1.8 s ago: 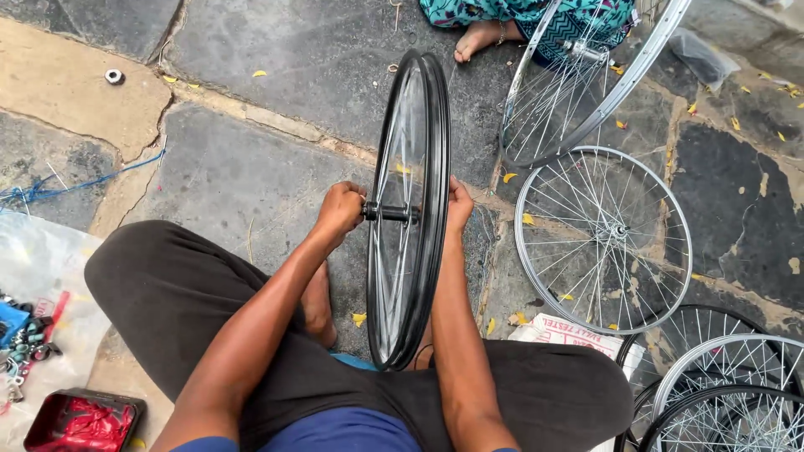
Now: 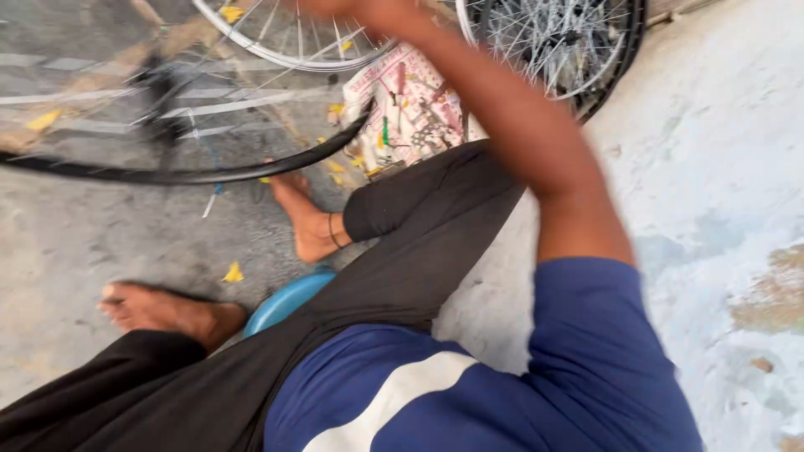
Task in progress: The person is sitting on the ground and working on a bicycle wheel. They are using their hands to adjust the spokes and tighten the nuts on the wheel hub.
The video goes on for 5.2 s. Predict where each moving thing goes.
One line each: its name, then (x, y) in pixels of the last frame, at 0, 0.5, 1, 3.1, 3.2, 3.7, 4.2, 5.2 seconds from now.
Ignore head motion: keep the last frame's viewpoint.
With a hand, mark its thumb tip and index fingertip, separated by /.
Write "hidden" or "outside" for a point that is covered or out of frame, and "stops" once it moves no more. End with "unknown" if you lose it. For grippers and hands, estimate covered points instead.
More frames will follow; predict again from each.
black-rimmed bicycle wheel: hidden hidden (567, 31) (554, 117) stops
silver-rimmed bicycle wheel: (299, 28) (299, 28) (299, 28) (222, 213) (228, 171) (254, 104) (248, 133) (312, 88)

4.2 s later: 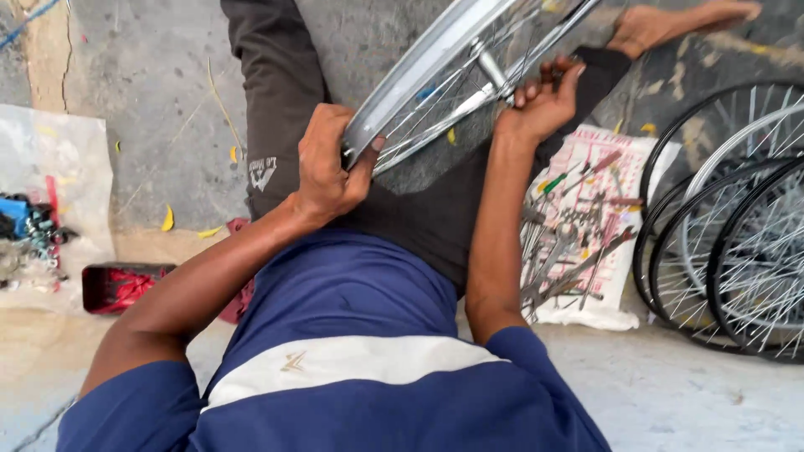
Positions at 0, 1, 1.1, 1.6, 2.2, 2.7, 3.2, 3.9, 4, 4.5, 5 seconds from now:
silver-rimmed bicycle wheel: (471, 69) (551, 80) (546, 89) (537, 95) (437, 131) (456, 113) (445, 98) (426, 99) (420, 96) (466, 94) (391, 111)
round metal spoke wrench: hidden hidden hidden hidden hidden hidden hidden hidden hidden (575, 81) (433, 134)
left hand: (392, 134)/(370, 113) (496, 101)/(502, 104) (497, 114)/(502, 118) (474, 144)/(483, 126) (613, 16)/outside (572, 18)/outside unknown
right hand: (586, 75)/(564, 68) (589, 103)/(569, 95) (585, 106)/(567, 90) (577, 111)/(566, 93) (584, 81)/(564, 79) (581, 81)/(555, 80) (577, 82)/(552, 80) (571, 87)/(547, 83) (569, 86)/(545, 82) (576, 94)/(556, 82) (407, 154)/(456, 124)

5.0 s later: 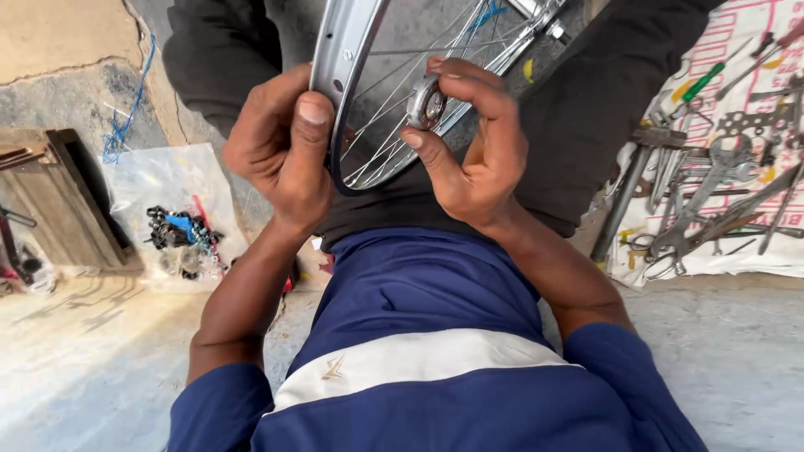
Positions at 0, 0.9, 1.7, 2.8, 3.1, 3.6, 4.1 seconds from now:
silver-rimmed bicycle wheel: (421, 63) (334, 86) (366, 60) (374, 48) (371, 44) (368, 47) (382, 47)
round metal spoke wrench: (426, 102) (329, 61) (318, 119) (322, 121) (321, 117) (324, 109) (317, 103)
left hand: (314, 102)/(319, 83) (255, 96)/(282, 120) (271, 108)/(274, 125) (276, 111)/(286, 110) (276, 107)/(289, 109) (261, 81)/(276, 101) (272, 116)/(281, 139)
right hand: (402, 134)/(451, 81) (322, 86)/(328, 43) (325, 132)/(325, 75) (324, 126)/(327, 99) (321, 127)/(327, 102) (315, 128)/(321, 96) (321, 125)/(306, 75)

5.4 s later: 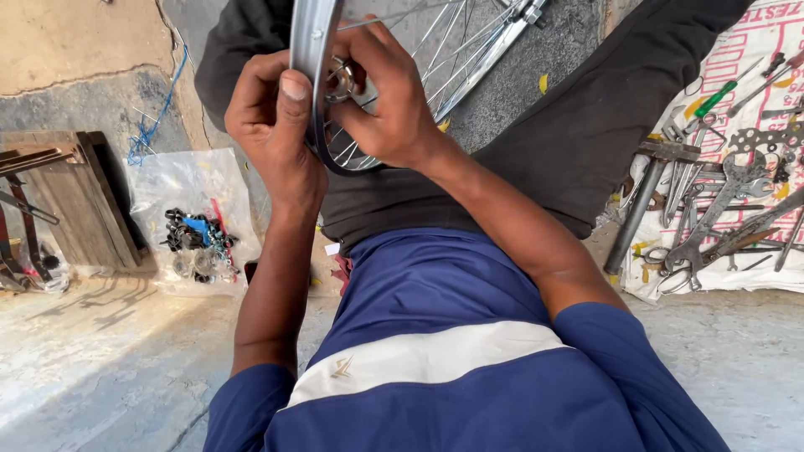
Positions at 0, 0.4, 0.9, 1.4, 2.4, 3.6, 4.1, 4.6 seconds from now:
silver-rimmed bicycle wheel: (408, 38) (388, 55) (415, 32) (432, 20) (385, 68) (373, 68) (383, 62) (399, 58)
round metal spoke wrench: (338, 80) (333, 74) (340, 79) (421, 60) (333, 84) (339, 80) (335, 88) (365, 79)
left hand: (293, 79)/(304, 67) (292, 80)/(307, 75) (304, 79)/(309, 68) (319, 54)/(333, 95) (285, 84)/(299, 84) (297, 80)/(308, 85) (294, 81)/(302, 84) (298, 37)/(304, 81)
right hand: (340, 88)/(335, 49) (350, 109)/(339, 58) (342, 89)/(339, 39) (392, 90)/(426, 57) (345, 92)/(337, 25) (344, 95)/(352, 58) (346, 125)/(330, 61) (364, 93)/(371, 67)

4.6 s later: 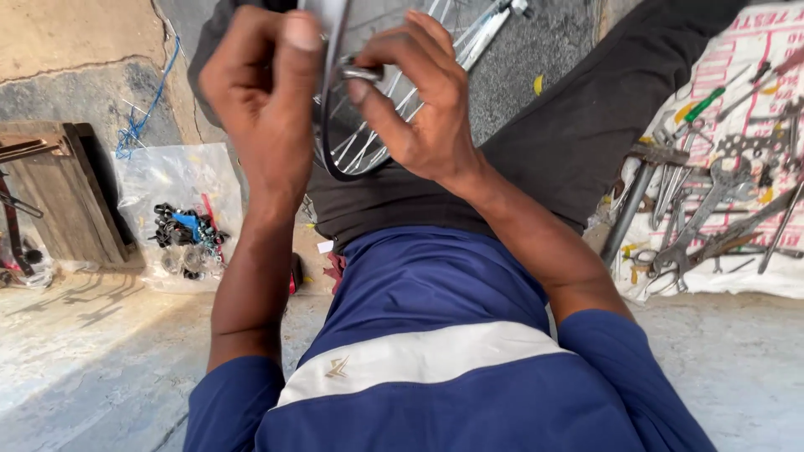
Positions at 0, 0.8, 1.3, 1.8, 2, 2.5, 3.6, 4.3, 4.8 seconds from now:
silver-rimmed bicycle wheel: (396, 50) (371, 78) (387, 54) (377, 72) (382, 39) (394, 32) (383, 34) (377, 55) (382, 47)
round metal spoke wrench: (362, 70) (336, 76) (341, 81) (330, 77) (335, 77) (335, 75) (339, 102) (340, 80) (338, 94)
left hand: (295, 25)/(299, 71) (298, 74)/(301, 75) (299, 75)/(302, 65) (293, 71)/(296, 72) (292, 75)/(295, 73) (294, 69)/(298, 76) (302, 98)/(301, 124) (300, 91)/(306, 90) (299, 89)/(306, 94)
right hand: (360, 85)/(367, 59) (325, 109)/(319, 57) (333, 92)/(333, 36) (327, 98)/(323, 49) (321, 112)/(312, 51) (337, 85)/(344, 49) (332, 129)/(325, 84) (339, 125)/(325, 59) (341, 112)/(349, 60)

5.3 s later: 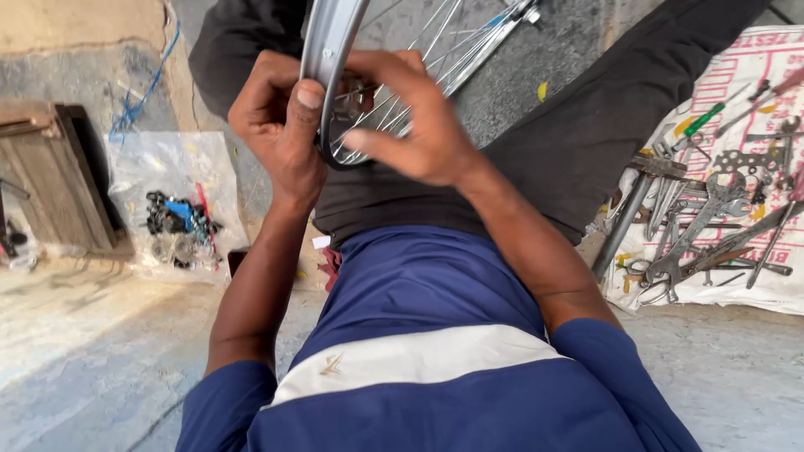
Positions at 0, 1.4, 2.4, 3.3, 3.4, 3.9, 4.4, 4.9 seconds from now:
silver-rimmed bicycle wheel: (402, 38) (378, 77) (390, 51) (387, 55) (372, 76) (390, 65) (395, 55) (386, 68)
round metal spoke wrench: (350, 98) (345, 73) (316, 56) (322, 63) (314, 57) (350, 26) (347, 83) (339, 80)
left hand: (311, 89)/(315, 89) (296, 76)/(297, 112) (274, 50)/(287, 49) (281, 57)/(288, 58) (274, 56)/(283, 61) (291, 2)/(291, 26) (306, 81)/(314, 105) (298, 73)/(303, 81)
right hand: (338, 125)/(340, 45) (360, 84)/(345, 40) (310, 76)/(303, 14) (307, 72)/(308, 26) (313, 77)/(317, 36) (350, 66)/(361, 35) (365, 103)/(358, 55) (351, 99)/(344, 45)

